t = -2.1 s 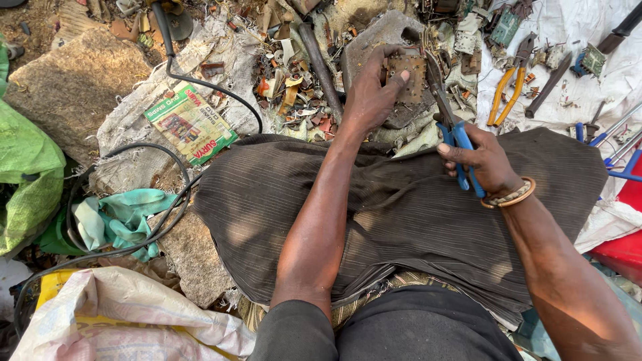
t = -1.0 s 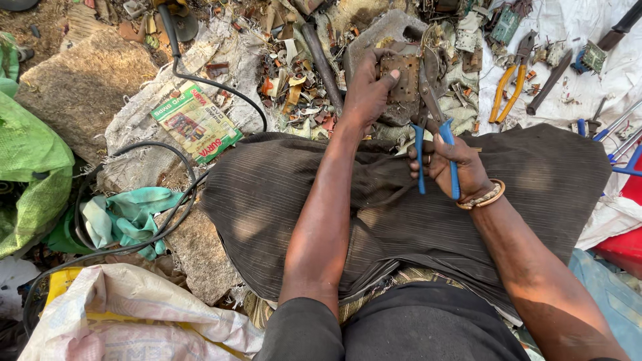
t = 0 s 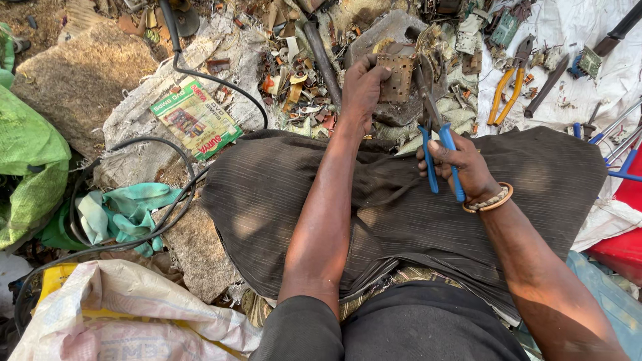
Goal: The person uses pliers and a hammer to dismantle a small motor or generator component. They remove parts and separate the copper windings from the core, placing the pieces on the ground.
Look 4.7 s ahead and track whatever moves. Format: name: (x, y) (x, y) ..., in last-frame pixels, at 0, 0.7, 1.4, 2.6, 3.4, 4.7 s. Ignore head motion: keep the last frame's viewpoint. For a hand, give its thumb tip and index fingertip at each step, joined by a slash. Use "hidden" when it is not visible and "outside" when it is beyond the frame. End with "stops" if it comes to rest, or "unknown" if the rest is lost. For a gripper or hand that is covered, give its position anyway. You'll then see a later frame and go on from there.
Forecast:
blue-handled cutting pliers: (432, 122) (438, 119) (453, 122) (458, 113) (441, 119) (434, 149)
copper-wound core with plastic frame: (392, 68) (394, 68) (398, 68) (401, 61) (412, 66) (495, 46)
small brown circuit board: (396, 78) (407, 79) (415, 77) (421, 74) (419, 82) (570, 113)
left hand: (388, 68)/(391, 62) (397, 76)/(388, 76) (406, 76)/(394, 73) (413, 74)/(406, 77) (408, 75)/(404, 73) (418, 85)/(391, 44)
right hand: (434, 145)/(425, 139) (428, 142)/(429, 125) (443, 145)/(446, 130) (456, 137)/(448, 130) (442, 142)/(427, 121) (461, 136)/(442, 139)

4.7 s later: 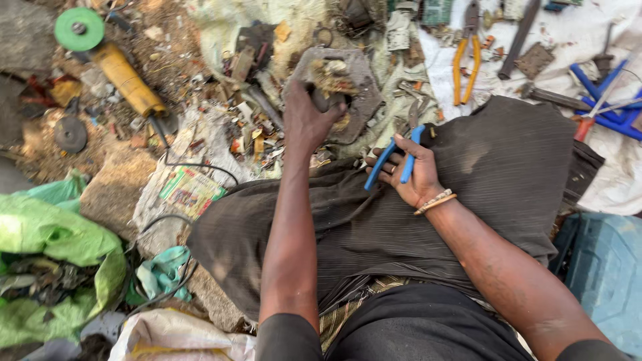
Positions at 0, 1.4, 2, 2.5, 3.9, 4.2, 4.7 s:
blue-handled cutting pliers: (399, 152) (417, 69) stops
metal-handled hammer: (265, 104) (265, 104) (270, 117) (325, 143) (403, 187) (398, 182) (398, 183)
copper-wound core with plastic frame: (329, 82) (335, 116) (296, 138) (296, 138) (296, 138) (356, 155) (300, 118)
left hand: (344, 109)/(308, 84) (332, 147)/(306, 91) (292, 135)/(282, 138) (334, 157)/(326, 135) (370, 62)/(364, 53) (364, 165)/(353, 150) (310, 128)/(303, 123)
right hand: (401, 139)/(392, 145) (500, 131)/(513, 123) (566, 156)/(544, 156) (426, 151)/(392, 175) (387, 155)/(389, 159) (385, 160)/(383, 161) (387, 164)/(384, 168)

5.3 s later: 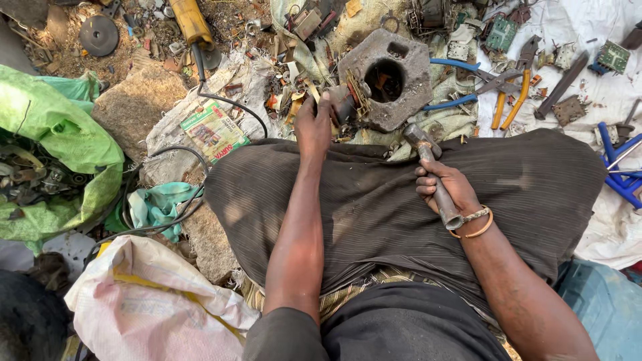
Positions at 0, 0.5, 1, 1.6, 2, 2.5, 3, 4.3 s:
metal-handled hammer: (435, 178) (482, 124) (410, 104) (424, 91) (400, 130) (448, 97) (522, 82) (426, 171)
left hand: (326, 97)/(327, 103) (342, 127)/(322, 85) (336, 125)/(322, 84) (337, 120)/(323, 83) (337, 121)/(332, 86) (337, 123)/(327, 89) (338, 121)/(327, 91) (343, 95)/(336, 93)
right hand: (427, 159)/(426, 161) (448, 147)/(475, 114) (394, 124)/(404, 112) (406, 114)/(416, 121) (380, 136)/(389, 146) (402, 100)/(401, 114) (486, 70)/(474, 76) (413, 172)/(410, 187)

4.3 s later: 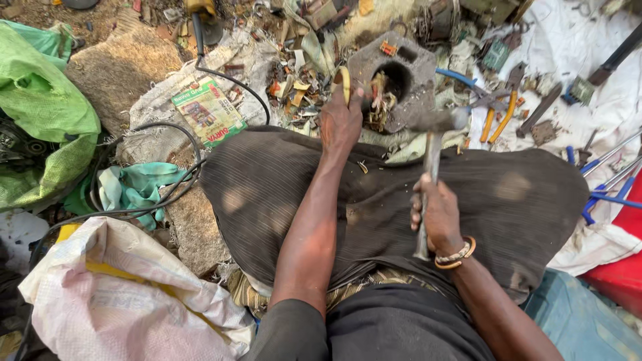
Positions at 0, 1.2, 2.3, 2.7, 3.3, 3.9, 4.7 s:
metal-handled hammer: (430, 175) (400, 209) stops
copper-wound core with plastic frame: (361, 95) (309, 92) (303, 86) (294, 85) (305, 96) (305, 96) (357, 76)
small orange copper coil: (388, 47) (388, 47) (388, 47) (386, 52) (444, 13) hidden hidden
small pale plastic ring: hidden (391, 110) (42, 105) hidden hidden hidden hidden
left hand: (357, 91)/(347, 88) (329, 93)/(312, 88) (334, 92)/(306, 87) (309, 83)/(273, 76) (168, 143)/(151, 131) (226, 81)/(194, 64) (346, 85)/(347, 81)
right hand: (423, 175)/(417, 189) (399, 155)/(413, 124) (387, 94)/(392, 79) (380, 65)/(384, 57) (456, 22)/(481, 6) (435, 192)/(431, 185) (435, 189)/(436, 178)

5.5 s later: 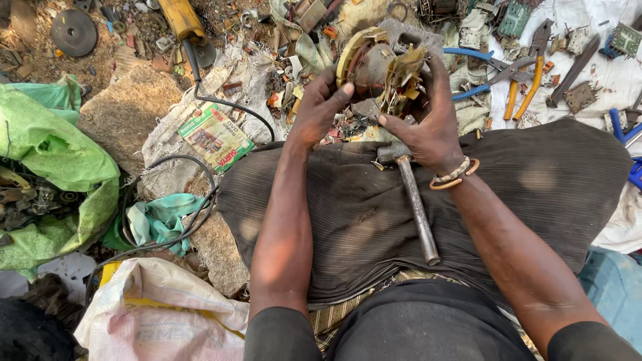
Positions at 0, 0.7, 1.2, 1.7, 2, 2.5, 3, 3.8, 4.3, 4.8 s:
copper-wound core with plastic frame: (375, 68) (342, 71) (334, 71) (279, 71) (284, 65) (281, 65) (273, 86) (273, 86) (273, 86) (290, 83)
yellowish plastic fragment with copper coil: (409, 72) (420, 93) (411, 102) (390, 51) (395, 35) (375, 8) (362, 41) hidden hidden hidden
left hand: (351, 87)/(350, 69) (317, 69)/(328, 69) (306, 68)/(316, 66) (255, 70)/(268, 74) (265, 66)/(275, 66) (268, 71)/(281, 73) (330, 65)/(301, 38) (316, 61)/(311, 56) (362, 103)/(348, 56) (317, 77)/(302, 85)
right hand: (379, 126)/(432, 58) (435, 95)/(429, 85) (394, 107)/(401, 99) (378, 55)/(381, 41) (389, 41)/(396, 20) (386, 5)/(385, 7) (379, 33)/(370, 22) (451, 100)/(433, 72) (370, 107)/(369, 105) (381, 103)/(387, 94)

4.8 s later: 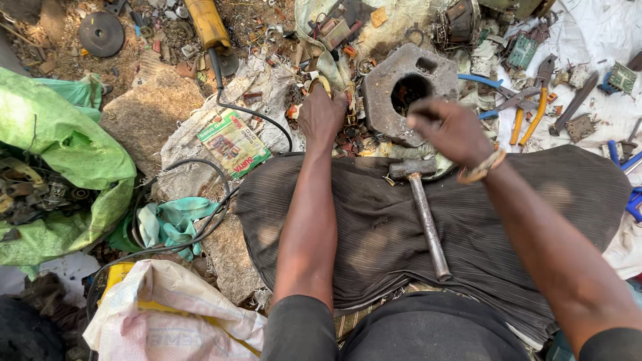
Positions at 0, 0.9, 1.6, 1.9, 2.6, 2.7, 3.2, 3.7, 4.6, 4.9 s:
metal-handled hammer: (426, 219) (436, 213) (419, 146) (449, 137) (471, 129) (496, 120) (476, 135) (429, 153) (428, 144) (463, 138)
copper-wound core with plastic frame: (325, 97) (373, 89) (363, 105) (355, 103) (381, 101) (383, 97) (375, 102) (384, 96) (375, 104) (373, 99)
left hand: (344, 93)/(328, 100) (354, 111)/(350, 89) (352, 130)/(361, 102) (355, 127)/(358, 95) (357, 127)/(369, 96) (356, 130)/(367, 97) (381, 121)/(369, 112) (376, 123)/(367, 93) (349, 122)/(354, 107) (353, 121)/(352, 108)
right hand: (409, 122)/(412, 114) (421, 190)/(411, 189) (403, 143)/(414, 119) (435, 142)/(458, 103) (459, 136)/(469, 109) (472, 134)/(479, 109) (466, 144)/(473, 113) (420, 159)/(430, 130) (421, 138)/(433, 111) (455, 152)/(454, 134)

